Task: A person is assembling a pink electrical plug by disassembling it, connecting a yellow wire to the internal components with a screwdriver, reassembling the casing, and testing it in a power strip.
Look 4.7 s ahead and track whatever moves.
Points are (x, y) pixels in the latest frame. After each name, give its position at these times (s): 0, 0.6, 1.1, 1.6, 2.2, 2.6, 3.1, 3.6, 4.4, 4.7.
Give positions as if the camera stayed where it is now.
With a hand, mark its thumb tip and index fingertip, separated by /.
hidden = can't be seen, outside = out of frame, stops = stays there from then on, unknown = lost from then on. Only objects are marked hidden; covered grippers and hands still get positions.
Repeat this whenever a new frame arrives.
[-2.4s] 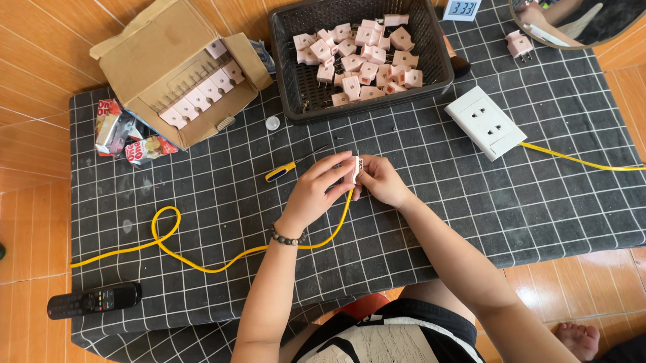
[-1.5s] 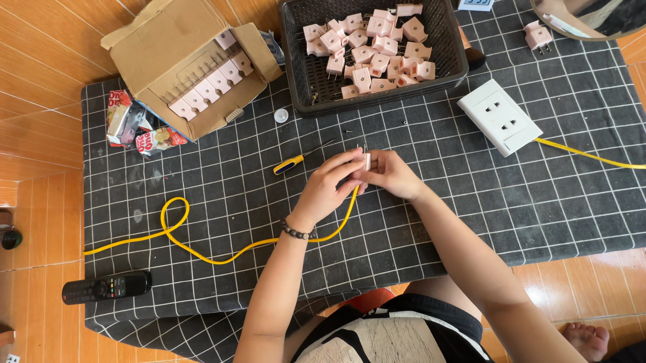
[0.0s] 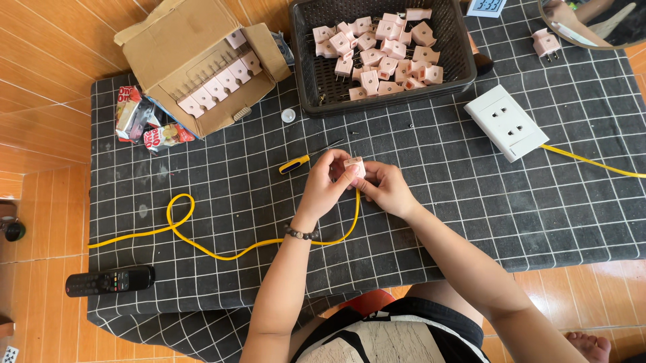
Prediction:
pink plug with yellow cord: (354, 167) (345, 177) (344, 173) (339, 169) (339, 166) (339, 165) (346, 173) (349, 168) (354, 171) (357, 173)
left hand: (362, 169)/(354, 162) (358, 168)/(345, 195) (357, 165)/(349, 187) (356, 163)/(351, 183) (349, 152)/(344, 173) (350, 152)/(346, 169) (359, 163)/(355, 190) (354, 163)/(363, 185) (356, 162)/(355, 187) (360, 165)/(360, 190)
right hand: (350, 180)/(348, 175) (340, 191)/(342, 194) (348, 183)/(350, 200) (345, 178)/(347, 198) (344, 182)/(353, 207) (345, 185)/(352, 206) (351, 175)/(350, 197) (356, 172)/(353, 193) (411, 130)/(414, 126) (410, 128)/(413, 128)

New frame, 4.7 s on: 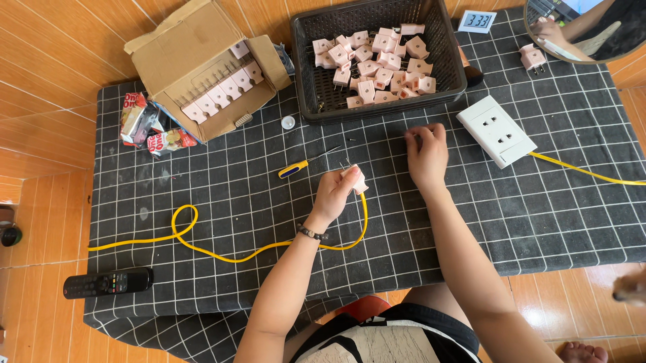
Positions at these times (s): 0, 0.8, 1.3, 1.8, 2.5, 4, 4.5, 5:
pink plug with yellow cord: (355, 178) (357, 177) (356, 174) (355, 172) (377, 154) (373, 152) (368, 151) (360, 160)
small dark screw: (351, 139) (351, 139) (351, 139) (351, 139) (351, 139) (353, 160) (353, 162) (356, 165)
small metal nut: (407, 133) (367, 175) hidden hidden hidden hidden hidden hidden
left hand: (358, 171)/(358, 196) (359, 170)/(358, 194) (357, 165)/(357, 186) (357, 164)/(356, 185) (346, 161)/(347, 150) (351, 163)/(353, 156) (351, 163)/(350, 158) (361, 166)/(353, 154)
right hand: (407, 136)/(409, 137) (363, 173)/(359, 175) (360, 177)/(354, 175) (355, 184)/(352, 177) (374, 159)/(369, 159) (368, 157)/(369, 153) (361, 160)/(366, 152) (354, 174)/(361, 159)

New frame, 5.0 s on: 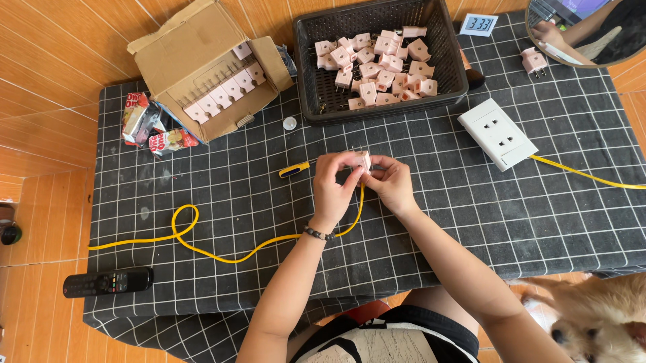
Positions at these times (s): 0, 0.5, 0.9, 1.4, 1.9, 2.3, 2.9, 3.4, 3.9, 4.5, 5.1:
pink plug with yellow cord: (362, 161) (360, 162) (360, 161) (360, 160) (389, 141) (394, 138) (392, 140) (387, 146) stops
yellow-handled screwdriver: (305, 165) (305, 165) (305, 165) (305, 165) (307, 166) (341, 166) (350, 171) (346, 170) stops
left hand: (363, 166)/(356, 155) (363, 167)/(360, 151) (362, 167)/(360, 154) (362, 164)/(361, 153) (301, 174)/(303, 149) (345, 172)/(340, 159) (353, 177)/(351, 164) (344, 169)/(343, 169) (346, 168)/(346, 164) (344, 168)/(344, 163) (335, 164)/(331, 157)
right hand: (356, 175)/(363, 160) (357, 175)/(359, 159) (359, 172)/(359, 159) (357, 171)/(359, 159) (385, 149)/(385, 143) (389, 145)/(390, 139) (386, 148)/(390, 140) (380, 157)/(394, 150) stops

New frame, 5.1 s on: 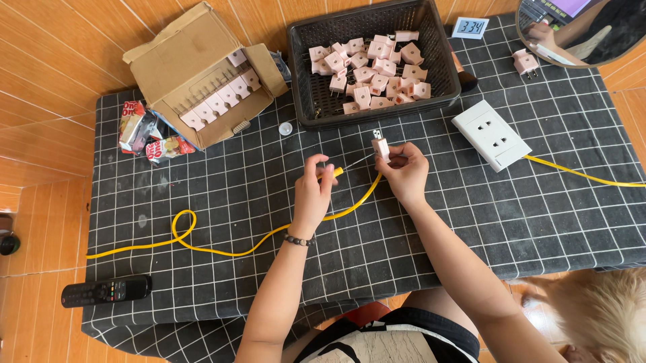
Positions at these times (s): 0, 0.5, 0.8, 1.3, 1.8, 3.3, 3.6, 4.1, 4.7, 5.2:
pink plug with yellow cord: (381, 148) (380, 150) (381, 150) (380, 150) (382, 150) (375, 154) (375, 156) (379, 153) (385, 148) (389, 165)
yellow-handled screwdriver: (338, 171) (338, 168) (338, 170) (338, 169) (339, 172) (340, 187) (344, 179) (329, 169) (309, 175) (309, 175)
left hand: (330, 168)/(327, 161) (334, 172)/(336, 172) (337, 174)/(333, 173) (339, 172)/(335, 170) (335, 170)/(331, 168) (341, 176)/(354, 181) (346, 183)/(347, 174) (330, 172)/(331, 167) (407, 231)/(410, 230) (382, 196)/(374, 172)
right hand: (374, 158)/(388, 153) (373, 159)/(387, 154) (374, 158)/(388, 154) (374, 159)/(388, 155) (374, 159)/(387, 154) (375, 165)/(383, 153) (374, 167)/(382, 156) (375, 165)/(384, 152) (391, 150)/(387, 128) (388, 164)/(383, 155)

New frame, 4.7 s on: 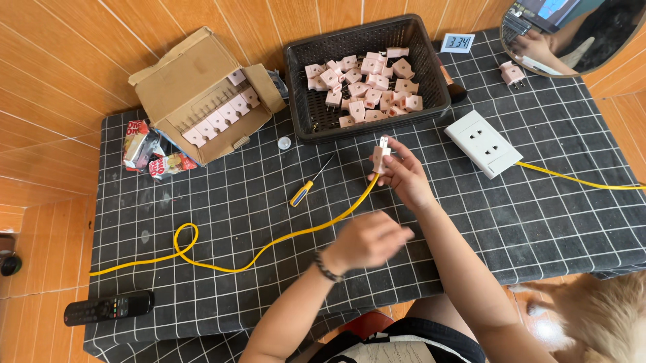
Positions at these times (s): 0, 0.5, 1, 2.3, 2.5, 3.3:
pink plug with yellow cord: (382, 157) (386, 174) (373, 190) (366, 188) (359, 186) (356, 182)
white power strip: (483, 144) (483, 144) (483, 144) (396, 160) (376, 179) (373, 186)
left hand: (406, 237)/(409, 236) (380, 204)/(372, 181) (371, 201)/(366, 185) (365, 195)/(362, 183) (358, 191)/(355, 175) (364, 193)/(363, 168)
right hand: (387, 158)/(383, 138) (385, 172)/(381, 164) (381, 160)/(391, 152) (381, 186)/(394, 141) (365, 205)/(368, 158) (363, 214)/(362, 165)

